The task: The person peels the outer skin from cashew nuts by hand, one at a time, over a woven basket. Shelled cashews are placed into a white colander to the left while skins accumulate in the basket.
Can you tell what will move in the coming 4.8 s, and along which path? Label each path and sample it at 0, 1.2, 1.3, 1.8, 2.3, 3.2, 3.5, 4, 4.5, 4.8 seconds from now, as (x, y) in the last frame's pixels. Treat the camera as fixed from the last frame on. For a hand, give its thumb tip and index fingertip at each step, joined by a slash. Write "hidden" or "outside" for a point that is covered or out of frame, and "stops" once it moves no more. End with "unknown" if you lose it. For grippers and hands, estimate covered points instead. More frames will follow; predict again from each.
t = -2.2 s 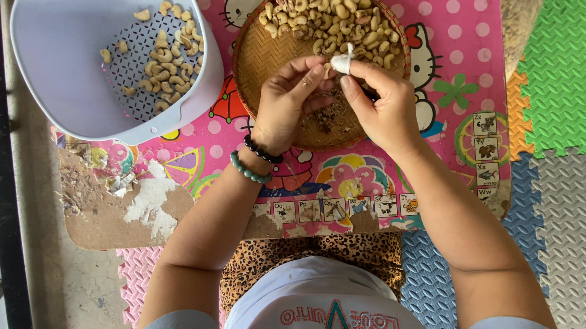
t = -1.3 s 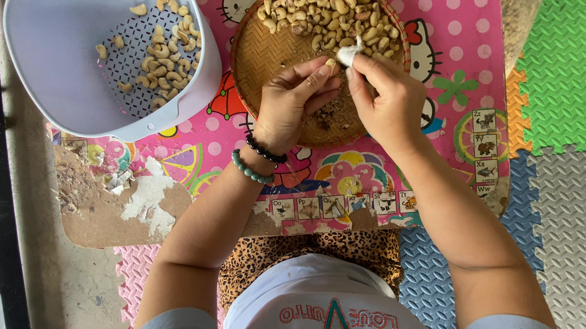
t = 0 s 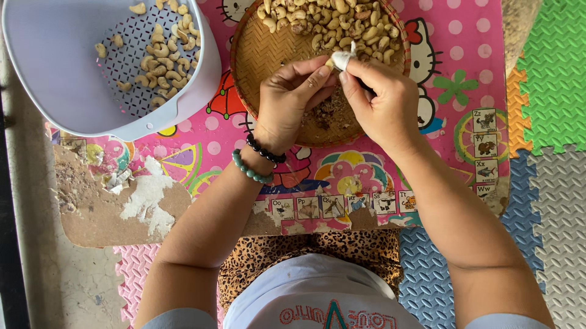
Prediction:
small dark-handled peeling knife: (364, 86) (386, 69) (388, 70) (382, 77) (367, 88) (358, 90) (358, 95) (362, 92) stops
cashew nut: hidden hidden hidden (335, 53) (323, 65) (325, 74) stops
left hand: (326, 74)/(327, 60) (279, 21)/(286, 15) (279, 40)/(296, 38) (330, 65)/(337, 42) (320, 73)/(327, 51) (322, 81)/(333, 65) (319, 79)/(325, 60) (316, 77)/(324, 56) (318, 76)/(320, 58) (324, 79)/(321, 64)
right hand: (344, 72)/(341, 56) (368, 57)/(369, 37) (371, 56)/(371, 37) (358, 65)/(355, 45) (342, 79)/(339, 62) (338, 86)/(336, 72) (339, 78)/(339, 70) (344, 71)/(340, 63) (341, 77)/(339, 57) (343, 76)/(339, 57)

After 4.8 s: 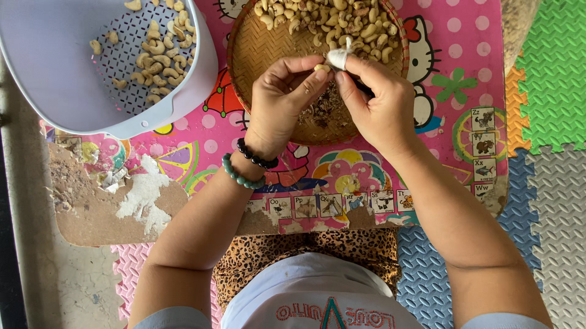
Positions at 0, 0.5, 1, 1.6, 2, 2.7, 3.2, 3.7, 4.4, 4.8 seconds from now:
small dark-handled peeling knife: (362, 86) (370, 82) (366, 82) (368, 87) (363, 89) (364, 88) (365, 88) (367, 87) (364, 87) (373, 81)
left hand: (322, 77)/(319, 62) (324, 76)/(319, 63) (325, 77)/(320, 66) (322, 74)/(318, 55) (322, 76)/(319, 55) (324, 76)/(320, 62) (310, 67)/(318, 55) (312, 69)/(325, 68) (318, 75)/(328, 74) (320, 75)/(325, 62)
right hand: (341, 73)/(337, 54) (346, 69)/(344, 49) (350, 64)/(344, 52) (343, 72)/(339, 50) (338, 77)/(337, 50) (339, 73)/(335, 66) (339, 75)/(337, 50) (341, 73)/(339, 51) (344, 71)/(337, 55) (350, 66)/(348, 40)

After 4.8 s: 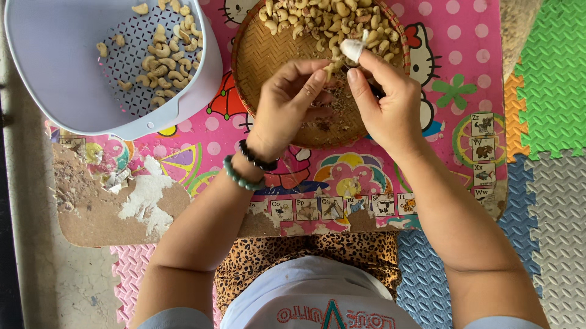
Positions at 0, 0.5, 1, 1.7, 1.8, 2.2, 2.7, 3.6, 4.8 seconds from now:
small dark-handled peeling knife: (375, 87) (386, 80) (382, 83) (361, 95) stops
cashew nut: hidden hidden (309, 40) (322, 76) (322, 76) (317, 71) (320, 75) (324, 72) (325, 77)
left hand: (322, 80)/(328, 68) (254, 5)/(251, 25) (306, 48)/(310, 37) (325, 87)/(323, 70) (324, 85)/(323, 69) (322, 80)/(314, 69) (324, 87)/(323, 68) (323, 82)/(324, 81) (322, 87)/(322, 82)
right hand: (352, 72)/(350, 47) (364, 63)/(366, 40) (360, 68)/(361, 47) (338, 85)/(333, 66) (339, 83)/(334, 66) (340, 82)/(336, 67) (339, 85)/(336, 67) (339, 82)/(337, 70) (339, 81)/(337, 73)

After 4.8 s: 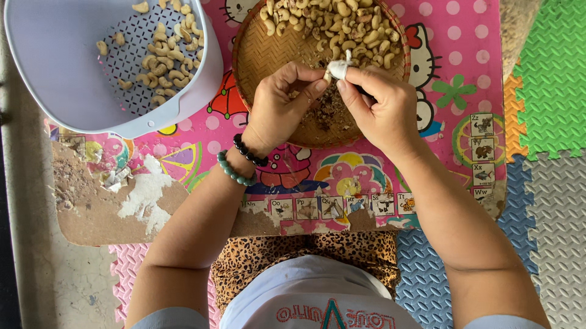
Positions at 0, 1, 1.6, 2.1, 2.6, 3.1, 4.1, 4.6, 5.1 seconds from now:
left hand: (324, 86)/(324, 80) (322, 86)/(322, 82) (320, 84)/(318, 82) (324, 81)/(323, 81) (324, 85)/(325, 82) (319, 81)/(327, 79) (319, 82)/(320, 64) stops
right hand: (342, 80)/(340, 72) (340, 82)/(337, 67) (347, 74)/(343, 62) (341, 79)/(340, 69) (344, 76)/(343, 66) (342, 78)/(338, 64) (344, 79)/(338, 60) (341, 84)/(339, 68) (341, 82)/(339, 68)

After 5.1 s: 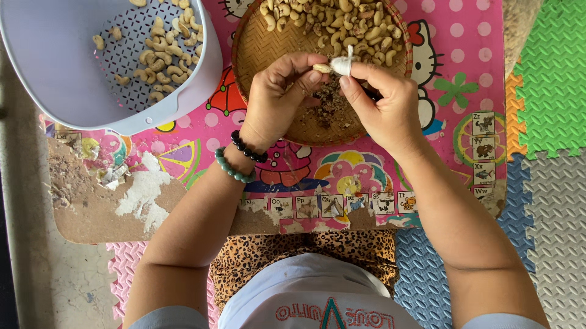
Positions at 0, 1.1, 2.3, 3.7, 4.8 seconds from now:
small dark-handled peeling knife: (369, 90) (367, 92) (369, 91) (361, 94) (384, 75)
left hand: (319, 77)/(324, 62) (327, 84)/(329, 69) (326, 84)/(330, 67) (326, 85)/(323, 75) (315, 80)/(319, 68)
right hand: (343, 79)/(341, 65) (341, 82)/(339, 63) (341, 83)/(341, 65) (339, 82)/(335, 67) (368, 63)/(370, 40)

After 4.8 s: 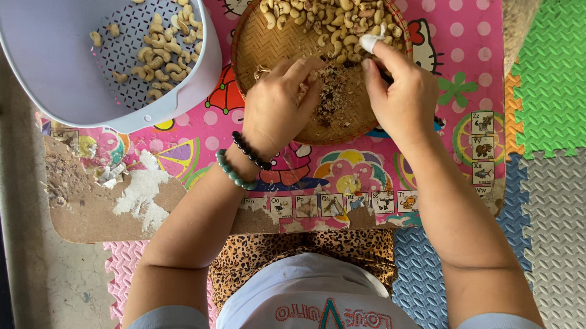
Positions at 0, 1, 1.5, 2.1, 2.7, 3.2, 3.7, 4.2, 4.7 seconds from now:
small dark-handled peeling knife: (384, 74) (383, 74) (375, 81) (368, 86) (367, 87) (368, 86) (371, 83) (367, 85) (366, 88)
cashew nut: hidden hidden (331, 50) (330, 57) (328, 58) (327, 58) (335, 68) (327, 58) (328, 61)
left hand: (315, 78)/(319, 67) (256, 29)/(261, 12) (328, 59)/(334, 35) (327, 65)/(333, 47) (327, 67)/(333, 47) (328, 68)/(330, 50) (336, 78)/(338, 63) (327, 67)/(331, 46) (329, 69)/(334, 49)
right hand: (369, 62)/(370, 39) (367, 62)/(367, 44) (353, 71)/(350, 51) (346, 78)/(342, 66) (345, 79)/(340, 70) (346, 74)/(342, 61) (352, 68)/(349, 52) (344, 75)/(345, 56) (347, 76)/(342, 63)

